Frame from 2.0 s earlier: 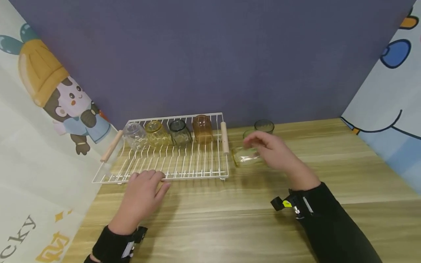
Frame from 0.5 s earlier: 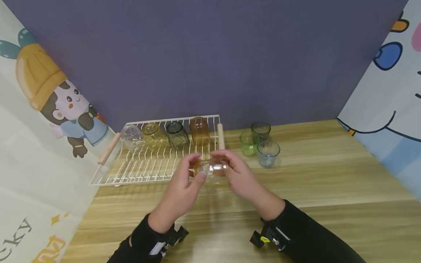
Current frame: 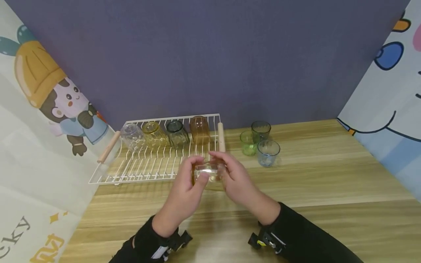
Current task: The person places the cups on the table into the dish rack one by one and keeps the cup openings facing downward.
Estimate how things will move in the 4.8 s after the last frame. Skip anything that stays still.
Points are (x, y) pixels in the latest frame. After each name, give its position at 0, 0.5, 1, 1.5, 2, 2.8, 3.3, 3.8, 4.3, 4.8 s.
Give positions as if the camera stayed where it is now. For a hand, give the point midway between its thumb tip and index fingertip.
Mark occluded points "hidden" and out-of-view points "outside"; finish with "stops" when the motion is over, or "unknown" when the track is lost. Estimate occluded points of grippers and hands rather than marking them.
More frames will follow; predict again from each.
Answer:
yellow glass cup: (209, 175) (209, 175) (208, 175) (206, 175) (194, 170) (150, 160) (116, 154) (119, 157) (123, 159) (126, 159)
left hand: (208, 165) (208, 166) (206, 167) (204, 165) (190, 160) (144, 150) (109, 146) (118, 148) (126, 152) (129, 158)
right hand: (215, 160) (214, 160) (212, 161) (213, 161) (213, 171) (222, 164) (222, 160) (221, 162) stops

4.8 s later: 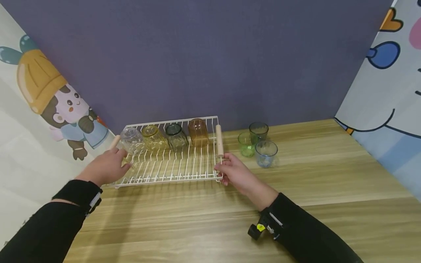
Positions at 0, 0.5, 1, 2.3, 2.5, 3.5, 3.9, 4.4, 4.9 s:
left hand: (129, 161) (129, 162) (130, 157) (168, 187) stops
right hand: (217, 164) (218, 164) (218, 164) (218, 163) (218, 163) (264, 126) (271, 133) (272, 140) (269, 147)

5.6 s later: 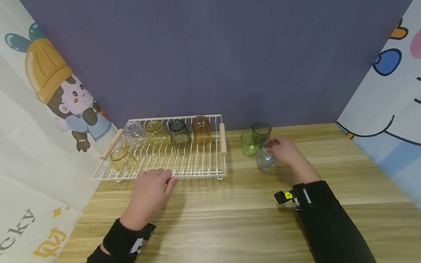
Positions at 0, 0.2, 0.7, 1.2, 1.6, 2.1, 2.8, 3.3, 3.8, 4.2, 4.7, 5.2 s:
blue glass cup: (266, 156) (267, 152) (253, 153) (248, 158) (242, 159) (231, 160) (232, 160) (232, 160) (232, 160) (228, 162) (223, 168) (219, 170)
left hand: (173, 184) (174, 184) (174, 184) (174, 183) (174, 183) (174, 183) (174, 178) (184, 159) (207, 153) (217, 158) (220, 162) (219, 162)
right hand: (272, 145) (273, 142) (260, 143) (252, 147) (246, 147) (237, 150) (239, 149) (238, 149) (240, 147) (236, 151) (229, 157) (226, 162)

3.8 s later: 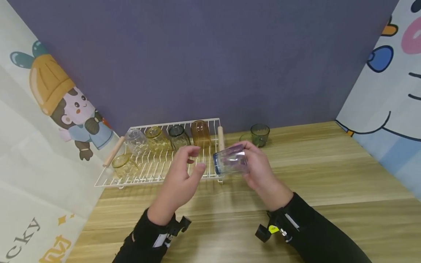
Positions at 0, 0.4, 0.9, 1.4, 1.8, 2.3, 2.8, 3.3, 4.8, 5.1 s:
blue glass cup: (230, 161) (226, 164) (221, 170) (217, 172) (217, 172) (207, 167) (186, 159) (161, 153) (151, 159) (150, 159)
left hand: (205, 156) (215, 161) (217, 164) (217, 164) (218, 166) (208, 160) (183, 150) (159, 146) (153, 154) (153, 156)
right hand: (237, 149) (233, 152) (227, 160) (224, 164) (224, 164) (224, 158) (224, 157) (222, 160) (210, 181) (211, 181)

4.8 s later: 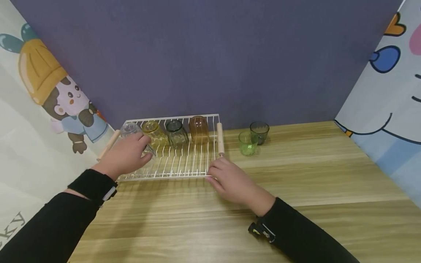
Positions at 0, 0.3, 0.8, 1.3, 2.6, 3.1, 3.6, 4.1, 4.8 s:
left hand: (150, 150) (150, 152) (151, 156) (150, 155) (183, 175) (179, 176) (177, 184) stops

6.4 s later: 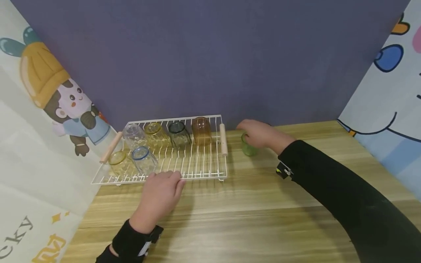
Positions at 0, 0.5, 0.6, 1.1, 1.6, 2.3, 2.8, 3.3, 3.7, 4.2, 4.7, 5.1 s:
light green glass cup: (249, 146) (249, 147) (249, 147) (250, 147) (249, 149) (248, 151) (243, 150) (243, 148) (248, 143) (240, 150) (231, 157) (223, 163)
left hand: (181, 186) (181, 185) (181, 186) (181, 185) (182, 185) (182, 185) (181, 186) (181, 186) (182, 186) (185, 181) (190, 169) (202, 159)
right hand: (242, 132) (243, 139) (244, 139) (246, 143) (243, 147) (244, 146) (244, 139) (248, 136) (252, 132) (244, 142) (236, 148) (227, 154)

